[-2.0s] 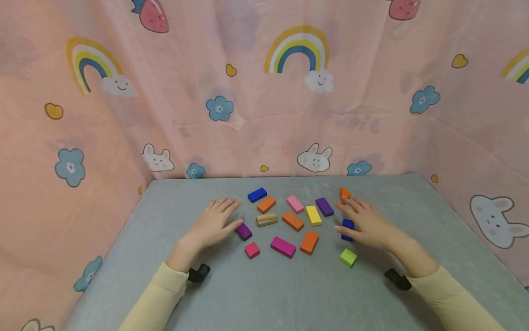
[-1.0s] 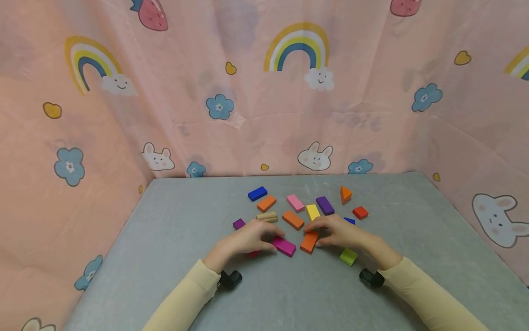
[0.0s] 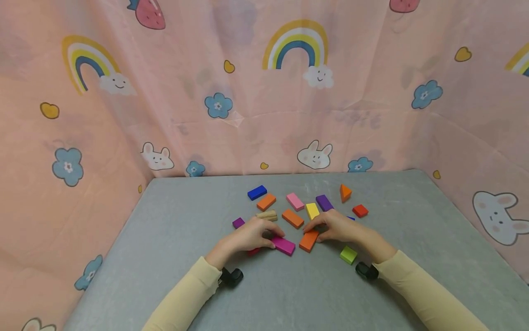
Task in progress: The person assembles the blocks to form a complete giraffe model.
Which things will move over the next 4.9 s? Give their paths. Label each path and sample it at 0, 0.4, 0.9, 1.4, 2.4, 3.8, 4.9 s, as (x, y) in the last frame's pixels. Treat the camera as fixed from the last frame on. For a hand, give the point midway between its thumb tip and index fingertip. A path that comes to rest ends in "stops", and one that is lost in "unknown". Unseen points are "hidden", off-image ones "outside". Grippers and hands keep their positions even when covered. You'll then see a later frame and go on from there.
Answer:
magenta rectangular block: (283, 246) (282, 251) (280, 256) stops
orange rectangular block: (309, 240) (309, 240) (309, 240) (309, 240) (308, 240) (277, 241) (278, 245)
left hand: (287, 241) (285, 248) (284, 253) (284, 255) (282, 273) (283, 273) unknown
right hand: (317, 235) (317, 235) (317, 235) (317, 235) (316, 235) (289, 240) (290, 243)

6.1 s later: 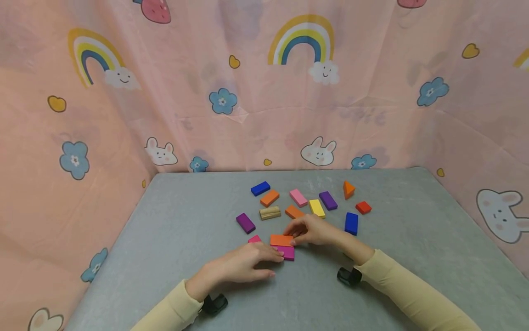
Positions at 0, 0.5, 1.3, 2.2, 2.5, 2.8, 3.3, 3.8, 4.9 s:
orange rectangular block: (294, 213) (294, 213) (294, 213) (294, 213) (294, 213) (296, 215) (296, 214) (297, 216) (312, 244)
left hand: (287, 267) (288, 261) (287, 248) stops
right hand: (294, 238) (296, 239) (307, 236) (311, 218) (309, 218) (308, 219) (307, 218) (309, 218) (326, 243)

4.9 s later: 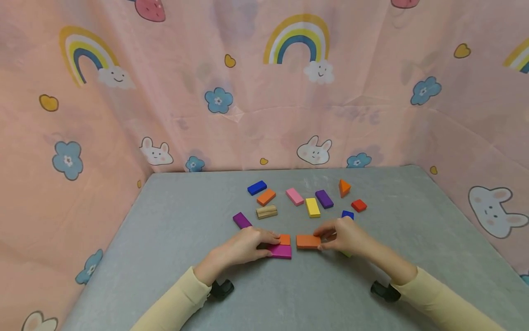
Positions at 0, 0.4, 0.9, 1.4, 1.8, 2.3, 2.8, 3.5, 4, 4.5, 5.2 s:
orange rectangular block: (308, 242) (306, 248) (304, 251) stops
right hand: (323, 241) (320, 246) (318, 249) (317, 251) (317, 251) (316, 252) (316, 252) (338, 222) (354, 214) (352, 216) (352, 219)

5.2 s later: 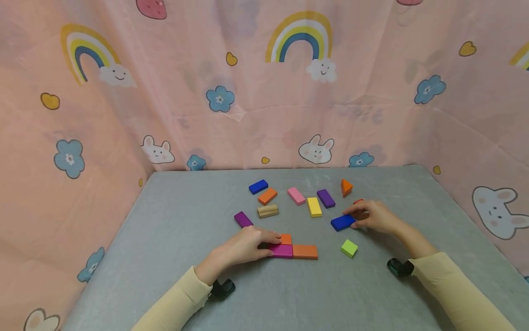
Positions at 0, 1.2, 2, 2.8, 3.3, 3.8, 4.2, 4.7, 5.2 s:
blue rectangular block: (343, 222) (313, 230) (304, 237) stops
right hand: (354, 219) (326, 230) (316, 235) stops

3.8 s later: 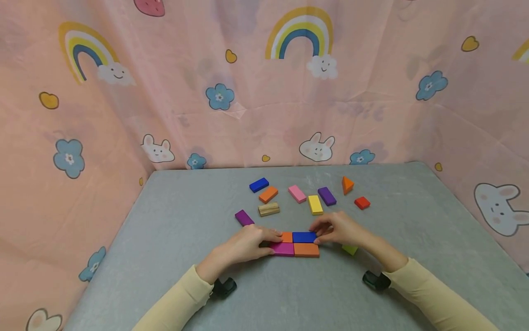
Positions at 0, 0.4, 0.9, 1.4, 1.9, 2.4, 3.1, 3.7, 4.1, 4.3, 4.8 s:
right hand: (319, 236) (319, 237) (318, 237) (318, 237) (320, 234) (326, 223) (329, 209) (324, 201) (322, 203) stops

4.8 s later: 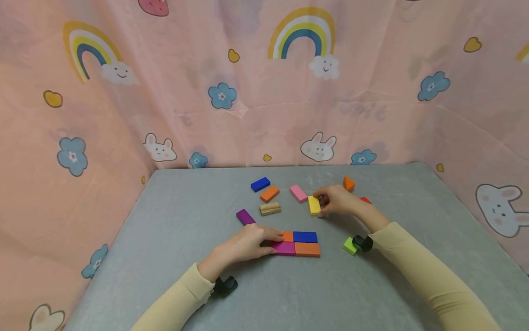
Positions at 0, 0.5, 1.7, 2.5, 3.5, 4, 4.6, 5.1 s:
yellow rectangular block: (314, 205) (318, 210) (325, 260) (320, 269) stops
right hand: (322, 205) (326, 210) (332, 259) (327, 269) stops

